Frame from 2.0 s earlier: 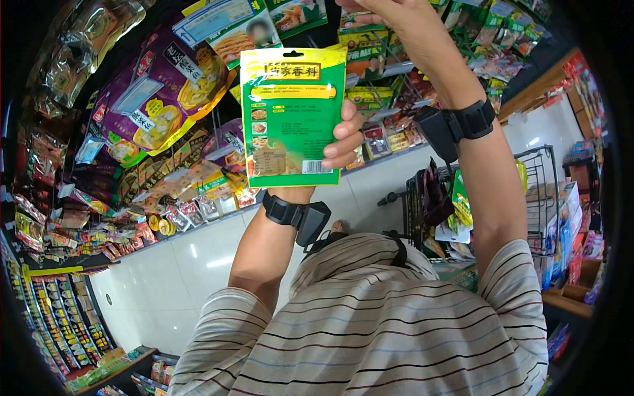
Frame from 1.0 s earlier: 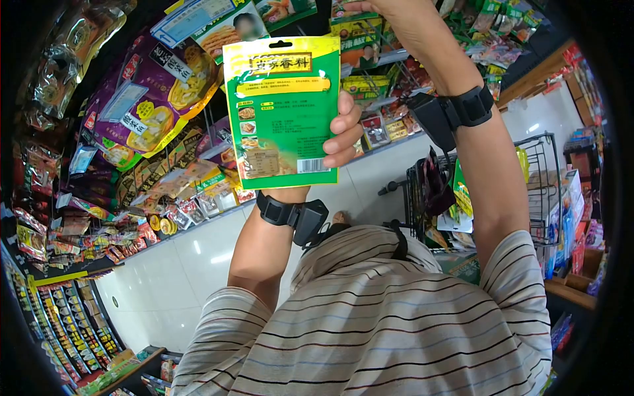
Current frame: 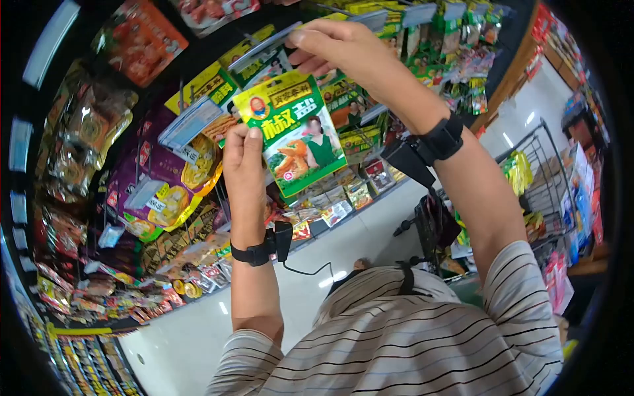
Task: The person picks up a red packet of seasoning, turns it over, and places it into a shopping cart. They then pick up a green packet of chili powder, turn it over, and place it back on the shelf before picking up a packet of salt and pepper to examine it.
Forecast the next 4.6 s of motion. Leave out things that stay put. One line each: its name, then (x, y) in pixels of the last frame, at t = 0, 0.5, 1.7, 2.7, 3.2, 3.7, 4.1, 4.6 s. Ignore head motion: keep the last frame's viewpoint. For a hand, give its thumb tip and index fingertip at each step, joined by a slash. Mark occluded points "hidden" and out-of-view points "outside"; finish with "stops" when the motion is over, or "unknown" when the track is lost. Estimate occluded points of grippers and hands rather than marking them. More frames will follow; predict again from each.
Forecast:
green salt-and-pepper seasoning packet: (291, 134) (275, 117) (259, 86) (351, 57) stops
blue and white price tag holder: (263, 48) (259, 53) (226, 44) stops
left hand: (254, 129)/(261, 129) (241, 112)/(244, 110) (233, 89)/(228, 88) (437, 216)/(433, 210) (471, 239)/(465, 237) (470, 255)/(461, 255) (470, 253)/(462, 254) (466, 255)/(456, 257)
right hand: (295, 36)/(293, 51) (292, 39)/(290, 54) (314, 120)/(309, 124) (500, 193)/(493, 195) (520, 183)/(515, 184) (514, 188)/(512, 186) stops

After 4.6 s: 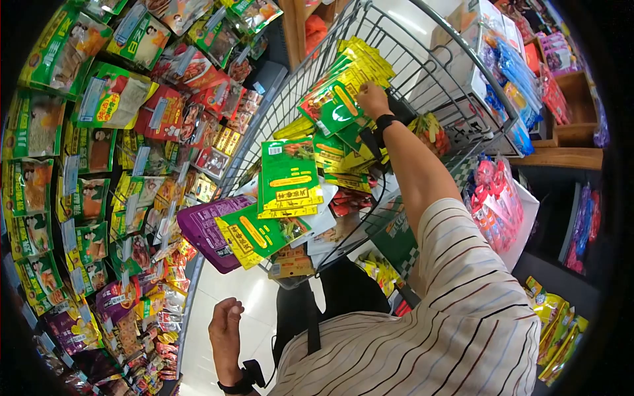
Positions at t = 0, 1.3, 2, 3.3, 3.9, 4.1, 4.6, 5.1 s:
green chili powder packet: (333, 103) (325, 110) (131, 319) (132, 362) (150, 364) (150, 364) (156, 358) (170, 355)
left hand: (236, 306)/(234, 303) (239, 308)/(236, 299) (142, 360)/(138, 337) (142, 387)/(135, 373) (152, 383)/(146, 369) (157, 385)/(153, 371) (161, 378)/(162, 368) (176, 379)/(174, 366)
right hand: (359, 94)/(361, 89) (319, 102)/(324, 104) (135, 357)/(136, 333) (140, 384)/(145, 379) (157, 392)/(155, 383) (154, 390)/(156, 383) (167, 387)/(169, 379) (181, 382)/(181, 376)

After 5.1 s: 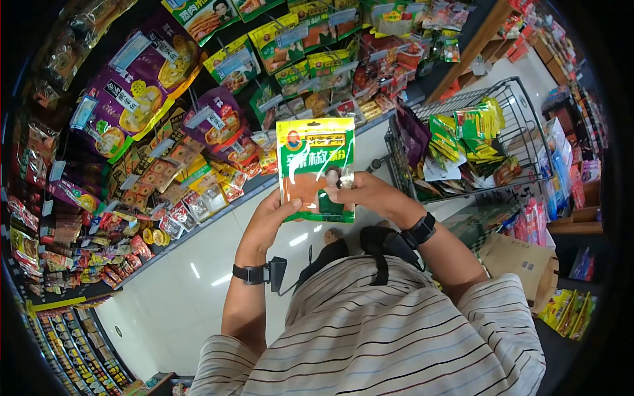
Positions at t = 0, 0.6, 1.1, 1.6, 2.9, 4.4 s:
green chili powder packet: (317, 169) (338, 172) (351, 146) (352, 116) (373, 96) (372, 119)
left hand: (299, 199)/(303, 188) (324, 194)/(325, 191) (338, 163)/(337, 162) (337, 130)/(334, 127) (359, 112)/(353, 106) (360, 128)/(356, 126)
right hand: (331, 194)/(326, 194) (354, 173)/(347, 181) (367, 143)/(363, 151) (377, 98)/(364, 102) (402, 76)/(387, 82) (390, 114)/(385, 120)

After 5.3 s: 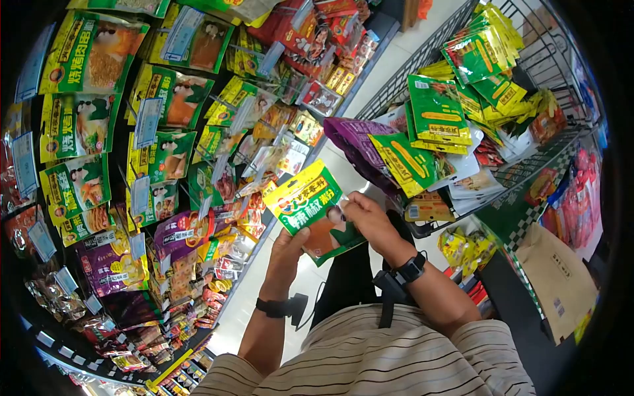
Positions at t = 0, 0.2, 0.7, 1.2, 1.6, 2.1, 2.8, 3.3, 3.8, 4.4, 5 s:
green chili powder packet: (314, 212) (314, 215) (319, 224) (310, 231) (305, 241) (302, 242) (305, 255) (318, 254) (338, 247) (311, 197) (305, 193)
left hand: (304, 232)/(307, 218) (306, 235)/(310, 220) (311, 240)/(316, 232) (305, 255)/(308, 244) (302, 264)/(305, 253) (302, 265)/(303, 257) (308, 273)/(310, 268) (317, 273)/(320, 269) (327, 261)/(330, 259) (297, 210)/(302, 212) (294, 207)/(298, 211)
right hand: (344, 203)/(342, 211) (345, 205)/(342, 213) (344, 211)/(342, 216) (336, 218)/(334, 223) (329, 237)/(323, 238) (323, 240)/(318, 238) (319, 260)/(317, 255) (335, 261)/(336, 259) (359, 257)/(357, 254) (357, 219)/(351, 220) (347, 210)/(344, 216)

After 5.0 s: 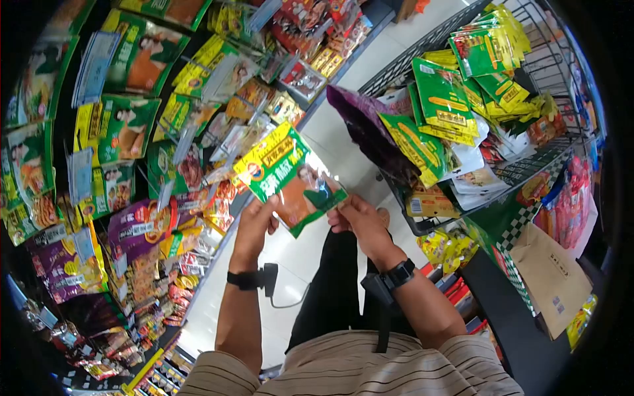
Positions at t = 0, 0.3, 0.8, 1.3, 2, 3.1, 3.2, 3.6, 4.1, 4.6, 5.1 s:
green chili powder packet: (289, 179) (303, 183) (323, 188) (324, 192) (334, 203) (310, 250) (304, 255) (290, 279) (270, 319) (260, 337) (257, 339)
left hand: (275, 197)/(279, 201) (286, 200)/(292, 202) (307, 199)/(310, 202) (308, 204)/(312, 206) (320, 214)/(323, 213) (303, 266)/(308, 265) (298, 272)/(304, 270) (293, 298)/(299, 295) (279, 337)/(284, 328) (278, 355)/(284, 345) (273, 353)/(281, 346)
right hand: (341, 202)/(336, 209) (351, 208)/(345, 213) (362, 207)/(354, 208) (363, 212)/(355, 213) (370, 223)/(363, 223) (349, 258)/(344, 259) (343, 260)/(338, 261) (331, 281)/(327, 281) (310, 326)/(307, 325) (303, 343)/(300, 339) (297, 352)/(293, 344)

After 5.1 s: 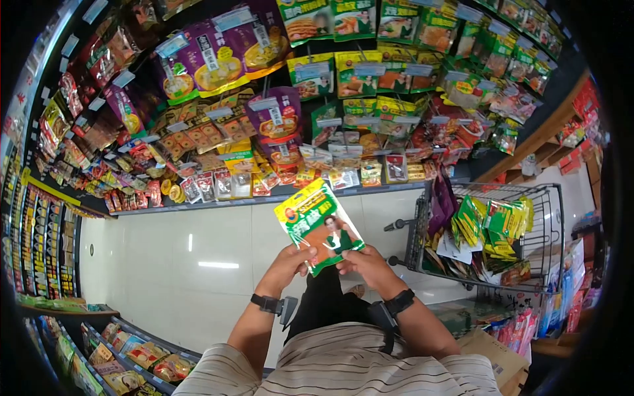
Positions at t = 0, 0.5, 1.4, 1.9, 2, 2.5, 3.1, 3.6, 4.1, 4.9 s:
green chili powder packet: (319, 226) (285, 170) (199, 113) (204, 94) (205, 93) (226, 79) (347, 12) (473, 24) (487, 47) (468, 39)
left hand: (313, 248)/(315, 253) (278, 194)/(284, 196) (193, 141)/(201, 136) (187, 130)/(197, 122) (188, 126)/(198, 116) (205, 121)/(216, 118) (232, 117)/(242, 120) (273, 120)/(280, 126) (318, 133)/(323, 139) (307, 152)/(314, 156)
right hand: (345, 253)/(338, 251) (322, 190)/(318, 189) (224, 126)/(223, 122) (225, 115)/(227, 110) (230, 113)/(233, 109) (231, 89)/(236, 85) (357, 38)/(353, 39) (482, 41)/(473, 39) (498, 68)/(490, 61) (482, 59)/(472, 53)

